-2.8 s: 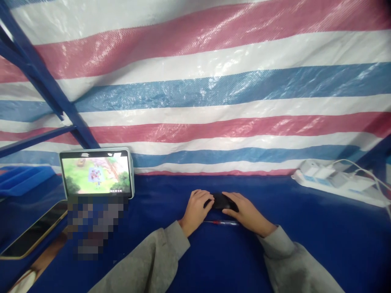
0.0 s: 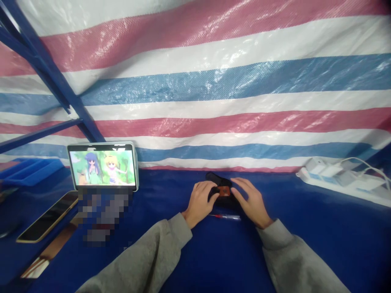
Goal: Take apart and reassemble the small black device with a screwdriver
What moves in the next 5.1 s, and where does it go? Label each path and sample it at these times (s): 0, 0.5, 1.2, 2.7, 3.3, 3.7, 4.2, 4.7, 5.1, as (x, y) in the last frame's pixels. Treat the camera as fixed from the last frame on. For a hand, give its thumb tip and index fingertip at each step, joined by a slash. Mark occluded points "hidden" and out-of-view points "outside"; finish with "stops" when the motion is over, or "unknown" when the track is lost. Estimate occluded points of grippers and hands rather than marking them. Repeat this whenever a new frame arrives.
right hand: (234, 189)/(231, 180) (229, 193)/(227, 181) (231, 192)/(230, 179) (231, 192)/(229, 184) (233, 190)/(235, 201) (232, 190)/(229, 185) (229, 194)/(228, 180) stops

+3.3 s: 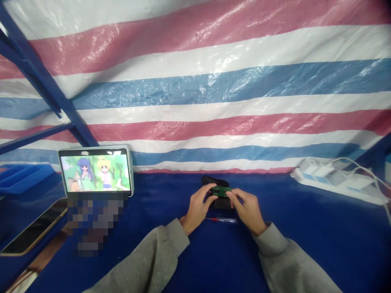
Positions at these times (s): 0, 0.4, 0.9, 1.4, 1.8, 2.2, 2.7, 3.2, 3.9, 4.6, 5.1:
small green and brown circuit board: (221, 191) (221, 192) (220, 190) (221, 190) (221, 191) (222, 191) (222, 195) (219, 203) (221, 204) (220, 194) (221, 199)
left hand: (216, 195)/(216, 186) (215, 195)/(215, 185) (214, 195)/(214, 185) (215, 196)/(215, 184) (214, 196)/(215, 185) (215, 197)/(216, 185) (216, 200)/(219, 189) (213, 206)/(215, 202) (216, 205)/(218, 200) (216, 198)/(216, 192) (218, 201)/(219, 195)
right hand: (228, 193)/(232, 205) (228, 193)/(225, 188) (225, 197)/(223, 183) (226, 197)/(225, 186) (226, 197)/(224, 185) (227, 196)/(225, 184) (227, 196)/(233, 211) (233, 191)/(227, 199) (232, 190)/(228, 191) stops

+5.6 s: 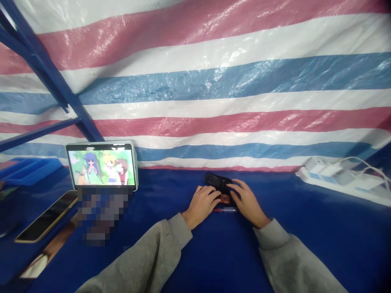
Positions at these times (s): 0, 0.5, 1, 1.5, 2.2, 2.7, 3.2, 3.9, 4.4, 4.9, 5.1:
black mouse top shell: (218, 181) (229, 175) (228, 191) (229, 191) (227, 195) stops
black mouse base: (226, 202) (227, 202) (227, 202) (228, 202) (227, 204) (226, 204) (227, 204) (226, 202) (226, 202) (225, 202) (226, 192)
left hand: (220, 199)/(221, 195) (216, 192)/(217, 178) (222, 202)/(221, 181) (226, 213)/(219, 178) (222, 208)/(221, 181) (221, 209)/(220, 181) (221, 208)/(220, 182) (221, 208)/(219, 182) (221, 208)/(219, 182) (221, 207)/(220, 183) (222, 201)/(218, 183)
right hand: (233, 190)/(227, 186) (240, 183)/(239, 183) (241, 183)/(235, 188) (236, 200)/(232, 180) (231, 203)/(225, 186) (231, 204)/(225, 187) (230, 204)/(224, 188) (230, 203)/(223, 190) (231, 203)/(223, 190) (230, 203)/(223, 189) (235, 201)/(228, 185)

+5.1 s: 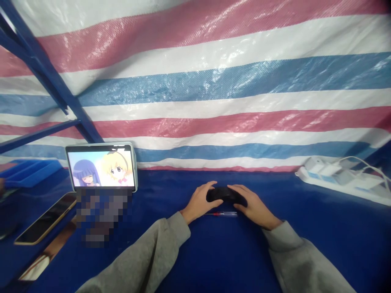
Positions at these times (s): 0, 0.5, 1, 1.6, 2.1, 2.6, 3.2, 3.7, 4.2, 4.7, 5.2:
screwdriver with clear and red handle: (222, 213) (222, 213) (222, 212) (221, 183) (228, 182) (227, 183) (228, 183) (229, 184) (230, 184) (229, 186) (229, 187)
left hand: (222, 202)/(218, 183) (219, 196)/(221, 187) (205, 181)/(211, 181) (204, 182)/(211, 185) (214, 188)/(214, 189) (214, 189)/(215, 189) (213, 188)/(214, 190) (210, 190)/(214, 190) (212, 190)/(213, 192) (217, 193)/(215, 194) (218, 194)/(215, 195)
right hand: (235, 202)/(228, 185) (234, 191)/(232, 186) (234, 216)/(236, 215) (239, 174)/(239, 174) (246, 179)/(246, 178) (245, 179)/(246, 178) (246, 180)/(247, 178) (248, 180)/(248, 178) (251, 180)/(250, 178) (245, 183)/(245, 181) (244, 185)/(243, 181)

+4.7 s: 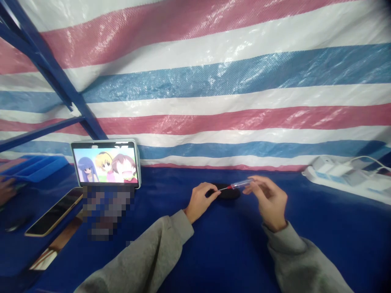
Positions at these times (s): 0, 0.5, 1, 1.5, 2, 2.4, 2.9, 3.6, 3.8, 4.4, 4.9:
screwdriver with clear and red handle: (235, 186) (235, 187) (233, 188) (251, 181) (249, 181) (249, 181) (238, 183) (234, 182) (234, 184) (256, 181) (251, 182)
left hand: (220, 191)/(218, 193) (221, 193)/(219, 194) (224, 197)/(222, 196) (225, 201)/(229, 188) (225, 202)/(231, 191) (226, 202)/(230, 191) (222, 193)/(221, 190) (217, 189)/(218, 189) (217, 189)/(218, 191) (226, 203)/(230, 191) (223, 202)/(229, 193)
right hand: (250, 182)/(250, 180) (249, 184)/(248, 180) (241, 190)/(239, 177) (256, 184)/(261, 170) (252, 184)/(253, 170) (253, 184)/(255, 170) (250, 186)/(254, 174) (249, 182)/(254, 174) (248, 182)/(254, 175) (263, 182)/(271, 170) (255, 185)/(258, 171)

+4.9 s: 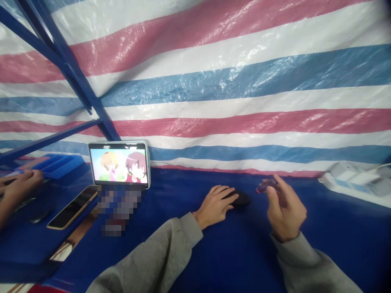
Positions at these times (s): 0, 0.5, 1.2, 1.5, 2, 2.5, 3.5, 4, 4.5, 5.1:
left hand: (233, 206)/(240, 198) (233, 205)/(239, 198) (233, 207)/(239, 198) (233, 206)/(239, 198) (234, 207)/(241, 198) (238, 208)/(247, 199) (235, 209)/(245, 201) stops
right hand: (268, 190)/(272, 176) (265, 189)/(269, 176) (261, 189)/(262, 178) (263, 189)/(260, 181) (264, 189)/(264, 181) stops

